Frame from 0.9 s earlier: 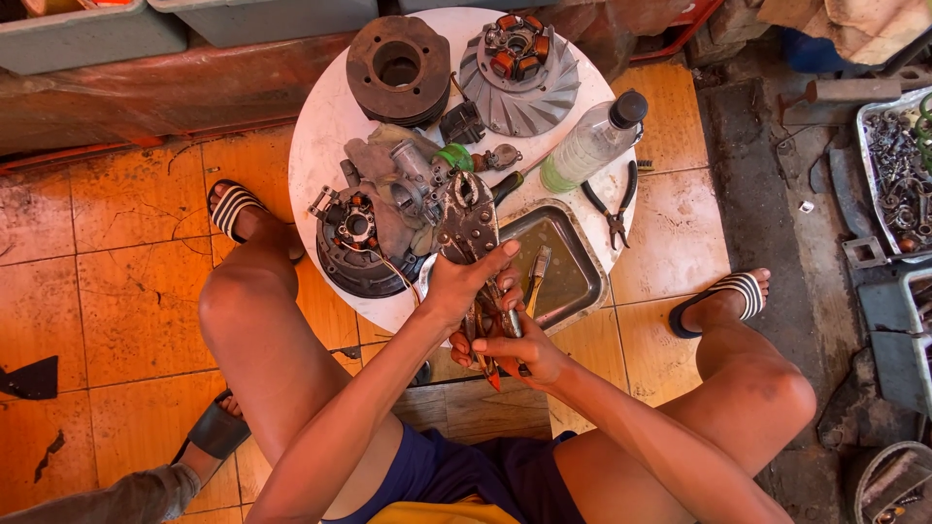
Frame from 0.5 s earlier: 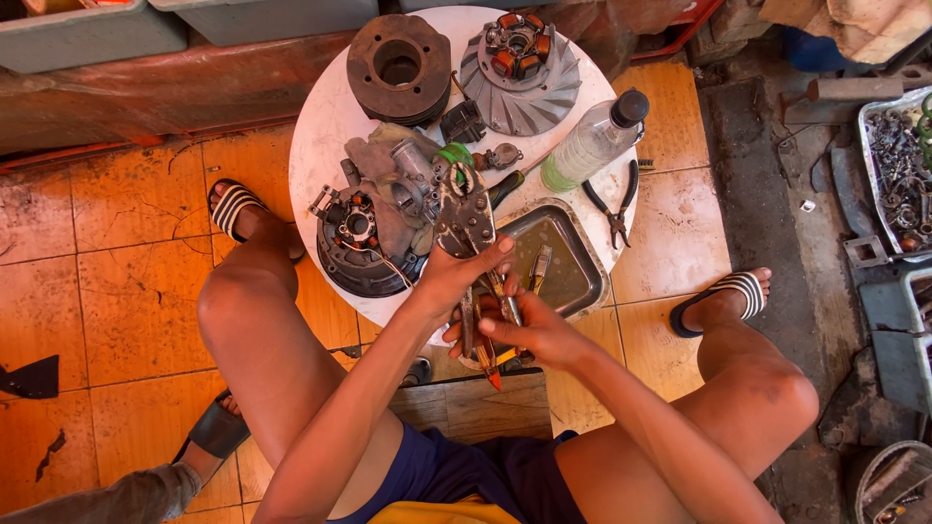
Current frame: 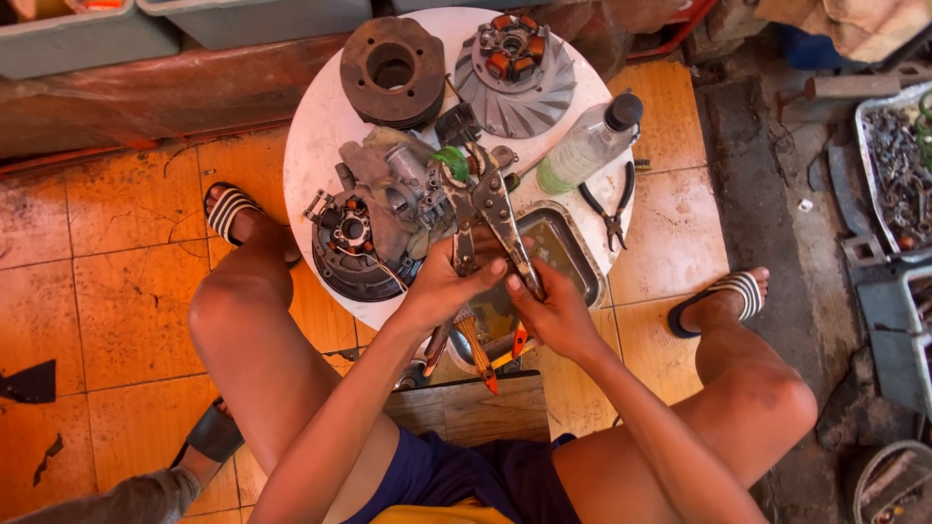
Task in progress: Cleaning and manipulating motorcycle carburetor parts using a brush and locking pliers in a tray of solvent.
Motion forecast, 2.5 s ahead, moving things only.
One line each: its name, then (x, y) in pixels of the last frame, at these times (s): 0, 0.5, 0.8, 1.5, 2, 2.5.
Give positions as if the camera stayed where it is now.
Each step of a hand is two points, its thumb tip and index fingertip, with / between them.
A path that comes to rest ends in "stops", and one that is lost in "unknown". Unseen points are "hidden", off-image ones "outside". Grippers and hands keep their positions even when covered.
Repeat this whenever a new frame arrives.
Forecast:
metal locking pliers: (484, 207) (440, 205) (430, 199) (437, 206) (469, 214) (456, 213)
left hand: (500, 254)/(512, 237) (474, 243)/(499, 213) (455, 259)/(485, 215) (470, 263)/(490, 228) (496, 289)/(514, 247) (491, 285)/(501, 236)
right hand: (509, 279)/(508, 295) (550, 249)/(531, 302) (528, 296)/(518, 323) (506, 310)/(513, 329) (489, 331)/(519, 336) (494, 319)/(527, 312)

